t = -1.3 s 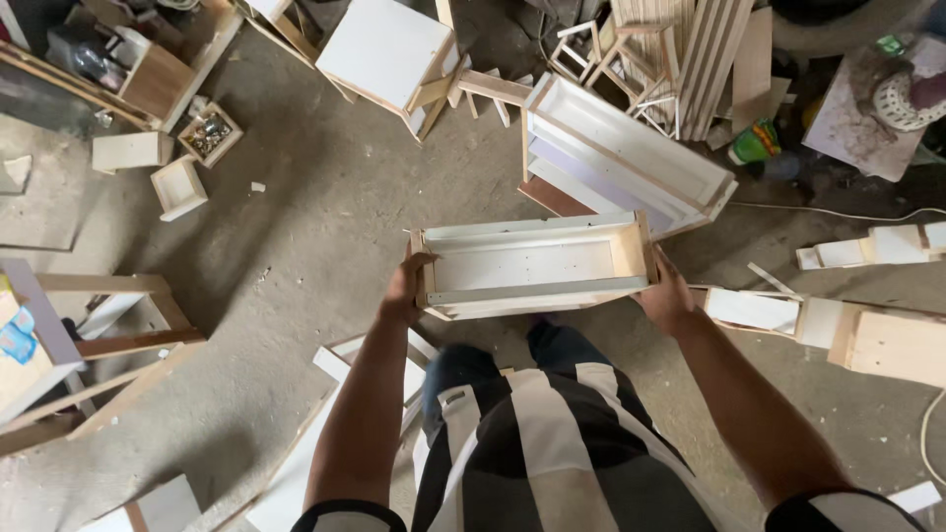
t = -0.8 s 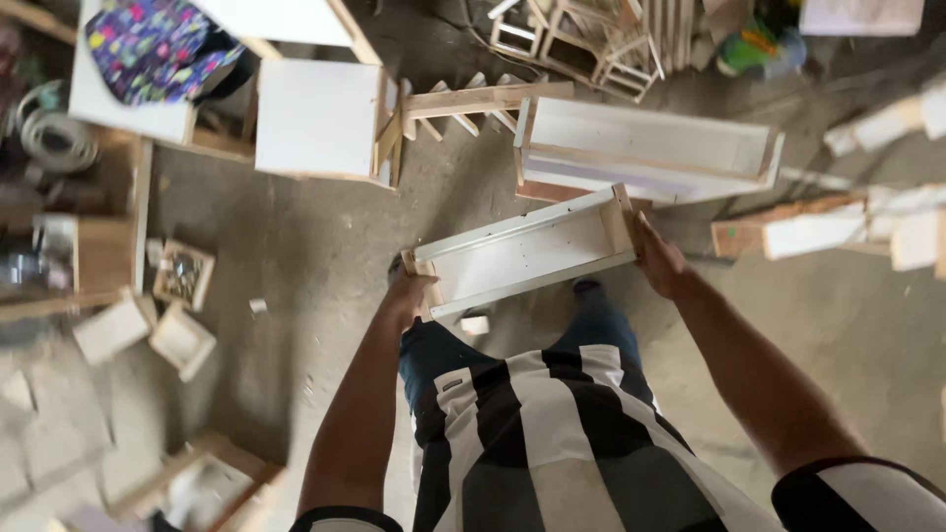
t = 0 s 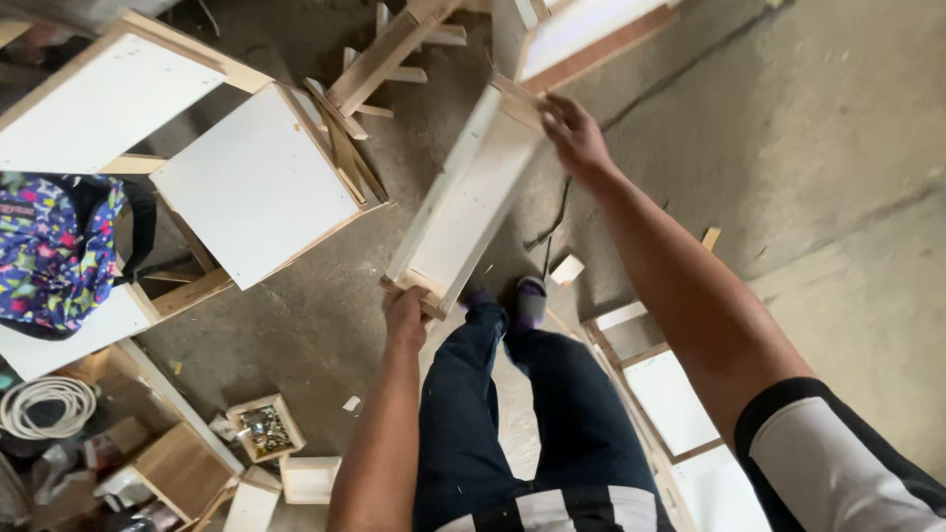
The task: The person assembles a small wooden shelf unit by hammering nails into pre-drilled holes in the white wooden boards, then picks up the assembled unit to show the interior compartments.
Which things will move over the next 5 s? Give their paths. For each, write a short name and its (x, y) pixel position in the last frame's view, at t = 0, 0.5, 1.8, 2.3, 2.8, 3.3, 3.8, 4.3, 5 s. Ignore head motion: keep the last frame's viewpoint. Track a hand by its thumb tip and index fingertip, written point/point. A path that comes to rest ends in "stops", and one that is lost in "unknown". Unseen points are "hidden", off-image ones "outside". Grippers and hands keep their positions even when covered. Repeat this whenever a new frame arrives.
small white wooden shelf unit: (467, 192) (465, 142) (521, 151) (521, 151) (521, 151) (521, 151) (521, 151) hidden hidden
left hand: (425, 291)/(409, 273) (438, 239)/(443, 238) (504, 231)/(506, 228) (610, 230)/(612, 231) (712, 224)/(705, 229) (856, 298)/(845, 303) outside outside outside
right hand: (542, 120)/(551, 97) (454, 215)/(491, 174) (536, 247)/(572, 234) (603, 240)/(634, 221) (717, 257)/(743, 255) (837, 316)/(852, 315) outside outside outside

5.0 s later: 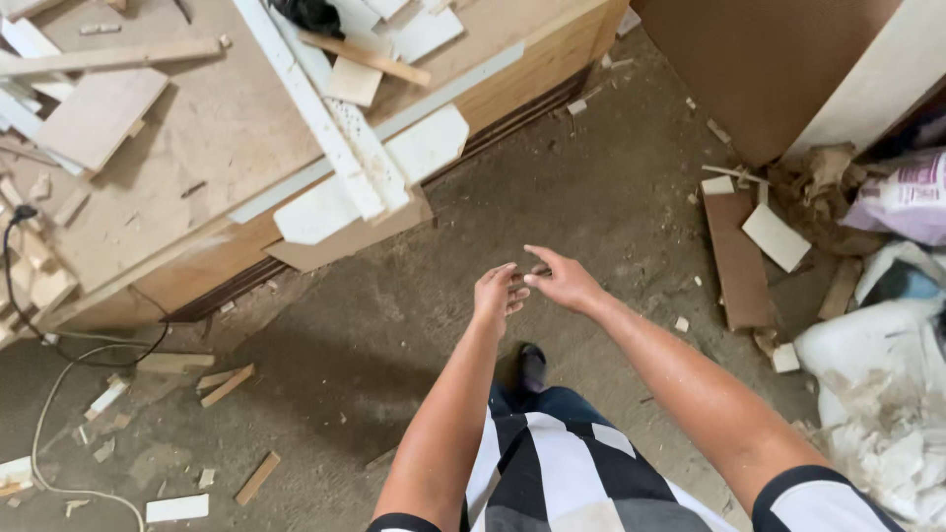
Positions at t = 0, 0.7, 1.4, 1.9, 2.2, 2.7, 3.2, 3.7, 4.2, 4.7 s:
left hand: (508, 264)/(514, 262) (551, 48)/(552, 59) outside outside outside outside outside outside outside outside
right hand: (528, 277)/(529, 243) (606, 27)/(603, 7) outside outside outside outside outside outside outside outside

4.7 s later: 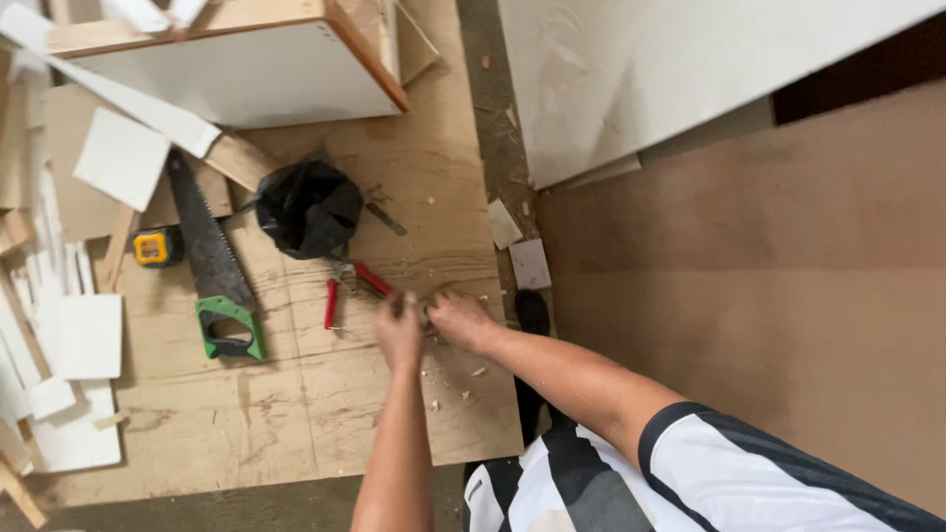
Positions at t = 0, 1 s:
hammer with wooden handle: (429, 325) (391, 272)
small dark metal chisel: (351, 300) (370, 240)
left hand: (408, 296)/(394, 294) (365, 93)/(303, 114)
right hand: (444, 321)/(434, 310) (413, 166)/(397, 137)

